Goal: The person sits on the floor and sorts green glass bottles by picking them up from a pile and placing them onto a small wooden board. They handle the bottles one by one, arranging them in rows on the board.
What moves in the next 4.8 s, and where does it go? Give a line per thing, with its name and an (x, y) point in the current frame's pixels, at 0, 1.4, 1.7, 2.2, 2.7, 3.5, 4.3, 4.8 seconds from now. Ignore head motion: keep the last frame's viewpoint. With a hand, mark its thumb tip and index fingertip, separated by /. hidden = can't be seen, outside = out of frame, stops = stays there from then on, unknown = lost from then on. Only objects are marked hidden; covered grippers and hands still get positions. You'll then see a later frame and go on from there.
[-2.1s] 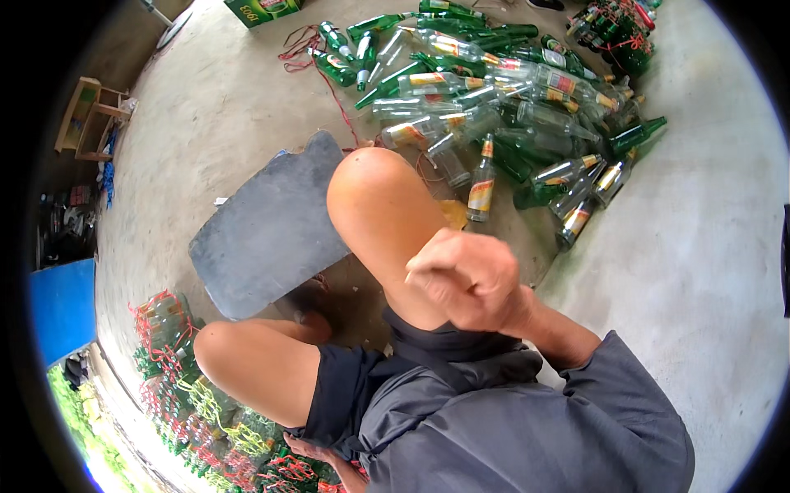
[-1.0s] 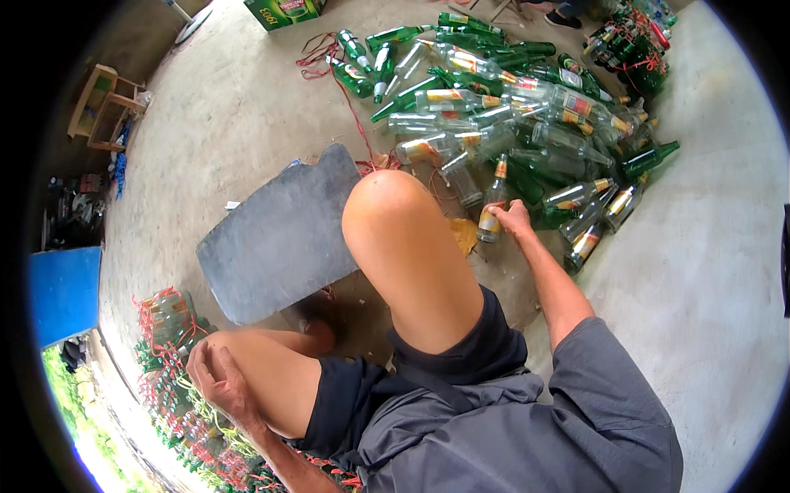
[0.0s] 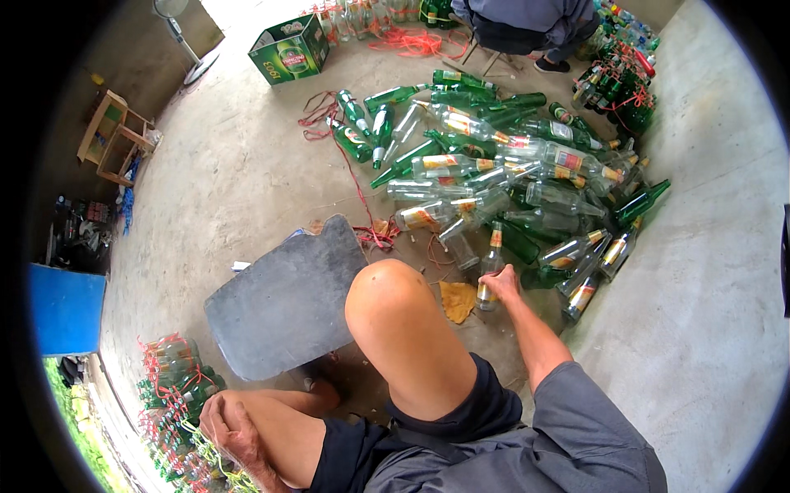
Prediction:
clear glass bottle with yellow label: (491, 271) (282, 195) (230, 324) (213, 312) (222, 299) (225, 295) (228, 289) (229, 289)
left hand: (240, 402)/(223, 394) (226, 338)/(197, 305) (190, 320)/(192, 291) (187, 287)/(191, 282) (198, 278)/(199, 278) stops
right hand: (483, 281)/(502, 274) (329, 244)/(323, 183) (292, 316)/(260, 274) (329, 300)/(314, 274) (327, 301)/(319, 279) (330, 302)/(321, 282) (326, 303)/(320, 284) (329, 302)/(328, 296)

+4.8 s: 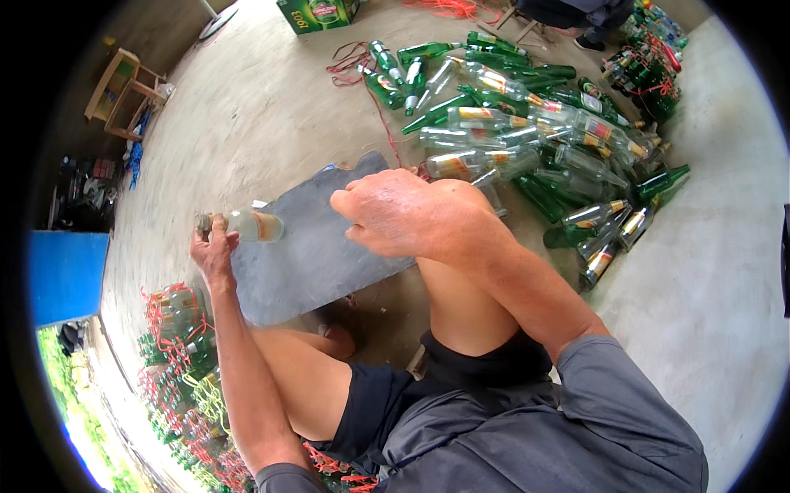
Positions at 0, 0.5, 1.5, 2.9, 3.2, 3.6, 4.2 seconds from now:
clear glass bottle with yellow label: (464, 163) (464, 163) (464, 164) (445, 162) (444, 155) (417, 146) (291, 228)
left hand: (218, 215)/(218, 216) (204, 263)/(184, 258) (231, 364)/(218, 351) (235, 360)/(228, 349) (236, 361)/(227, 350) (243, 355)/(231, 348) (244, 360)/(232, 355)
right hand: (372, 225)/(370, 220) (441, 117)/(434, 118) (504, 161)/(514, 154) (471, 151)/(477, 151) (454, 142)/(459, 140) (436, 113)/(446, 111) (274, 196)/(278, 183)

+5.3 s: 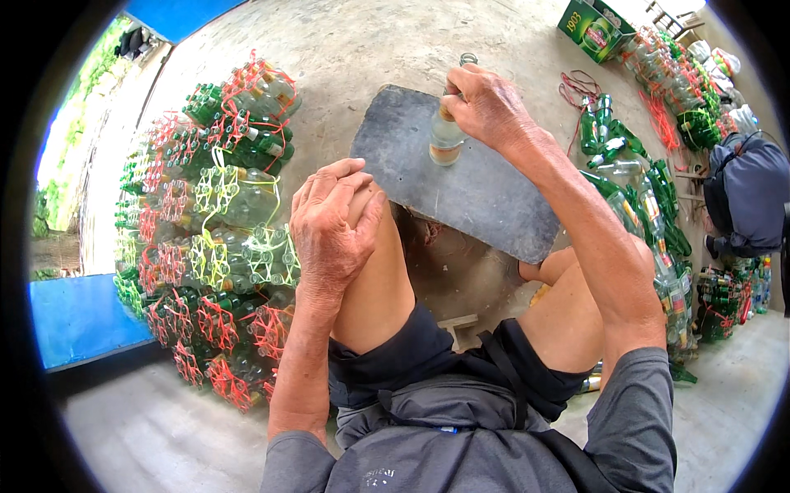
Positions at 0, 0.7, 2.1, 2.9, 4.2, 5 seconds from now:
clear unlabeled glass bottle: hidden hidden (611, 265) (611, 268) (631, 274) (649, 263)
left hand: (376, 196)/(366, 179) (369, 194)/(363, 177) (348, 179)/(348, 163) (346, 176)/(344, 162) (361, 181)/(360, 164) (375, 185)/(374, 170)
right hand: (450, 98)/(460, 95) (445, 98)/(456, 91) (602, 270)/(608, 260) (581, 257)/(581, 254) (630, 278)/(640, 272) (663, 269)/(671, 262)

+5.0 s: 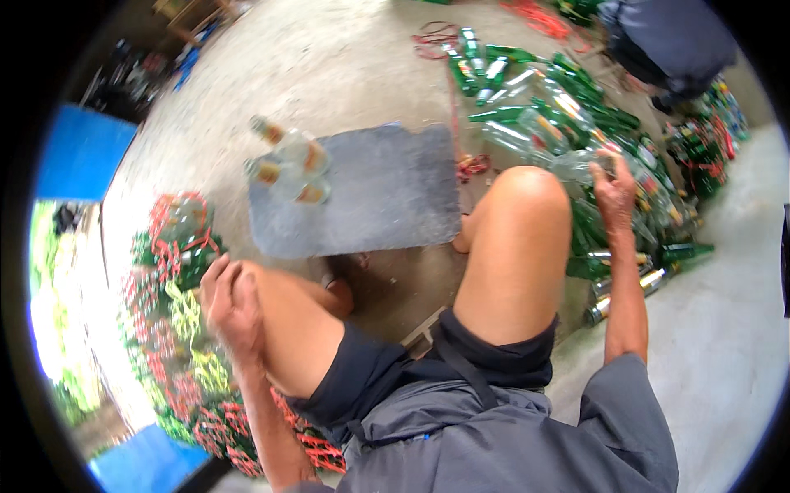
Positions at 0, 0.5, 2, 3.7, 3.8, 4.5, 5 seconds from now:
clear unlabeled glass bottle: (576, 166) (465, 124) (286, 218) stops
left hand: (242, 277)/(237, 265) (247, 278)/(237, 269) (242, 287)/(232, 281) (238, 279)/(234, 269) (237, 279)/(233, 269) (235, 273)/(232, 262) (234, 273)/(232, 261)
right hand: (594, 164)/(599, 151) (484, 112)/(480, 90) (262, 223)/(265, 203) (562, 171)/(559, 169) (560, 174)/(558, 172) (552, 171)/(557, 168) (549, 168)/(553, 167)

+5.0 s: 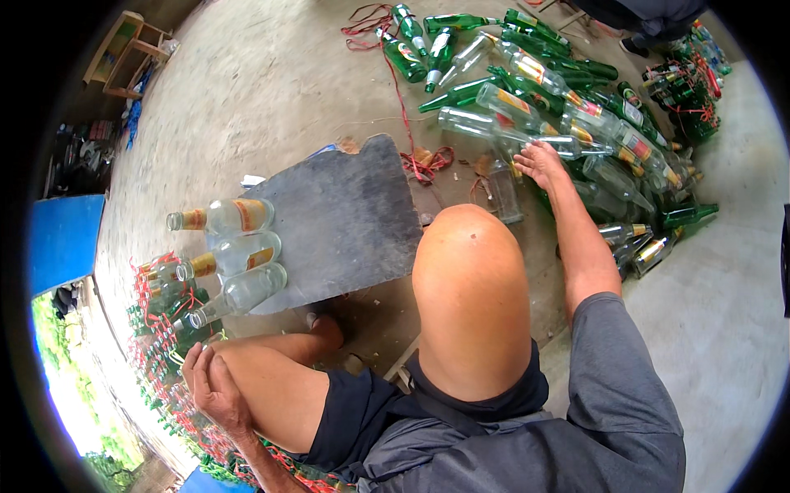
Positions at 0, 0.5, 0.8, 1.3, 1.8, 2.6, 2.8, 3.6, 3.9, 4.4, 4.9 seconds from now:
clear unlabeled glass bottle: (476, 126) (477, 125) (467, 125) (459, 133) (356, 138) (244, 235) (243, 234) (244, 228) (255, 226) (256, 218) (256, 211)
right hand: (525, 145)/(530, 141) (524, 137)/(527, 141) (513, 124)/(515, 130) (494, 107)/(504, 107) (401, 70)/(418, 62) (220, 201)/(224, 188) (221, 206)/(223, 195) (218, 211)/(215, 200) (227, 224)/(211, 207) (217, 226)/(201, 210) (422, 90)/(426, 91)

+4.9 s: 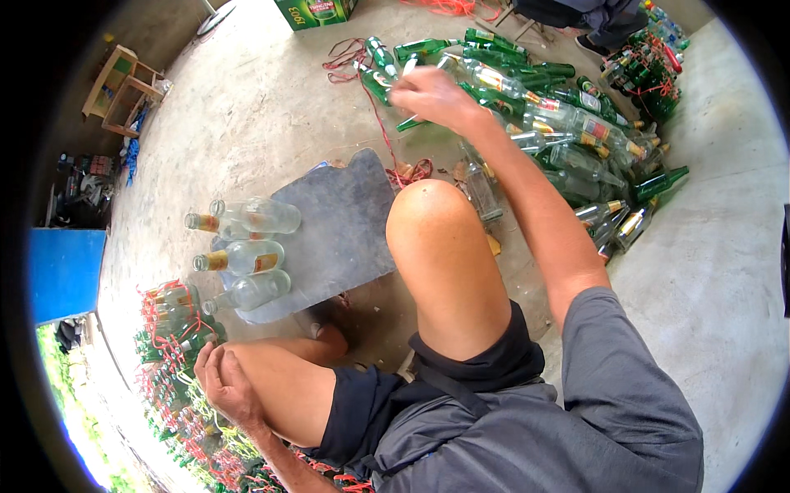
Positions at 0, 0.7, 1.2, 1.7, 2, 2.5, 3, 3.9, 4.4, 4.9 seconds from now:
clear unlabeled glass bottle: (480, 192) (484, 190) (482, 189) (494, 235) (499, 252) (501, 241) (492, 146) (242, 259) (268, 263) (274, 254)
left hand: (227, 354)/(221, 347) (227, 350)/(221, 343) (225, 351)/(219, 343) (225, 351)/(219, 341) (226, 353)/(219, 343) (229, 352)/(222, 344) (236, 353)/(227, 344) (214, 237)/(213, 214) (244, 236)/(240, 231) (255, 236)/(252, 233)
right hand: (399, 100)/(402, 102) (489, 214)/(502, 200) (484, 217)/(499, 205) (497, 262)/(511, 247) (500, 279)/(514, 265) (491, 259)/(514, 251) (481, 183)/(497, 156) (328, 249)/(301, 203) (372, 236)/(353, 213) (374, 233)/(366, 219)

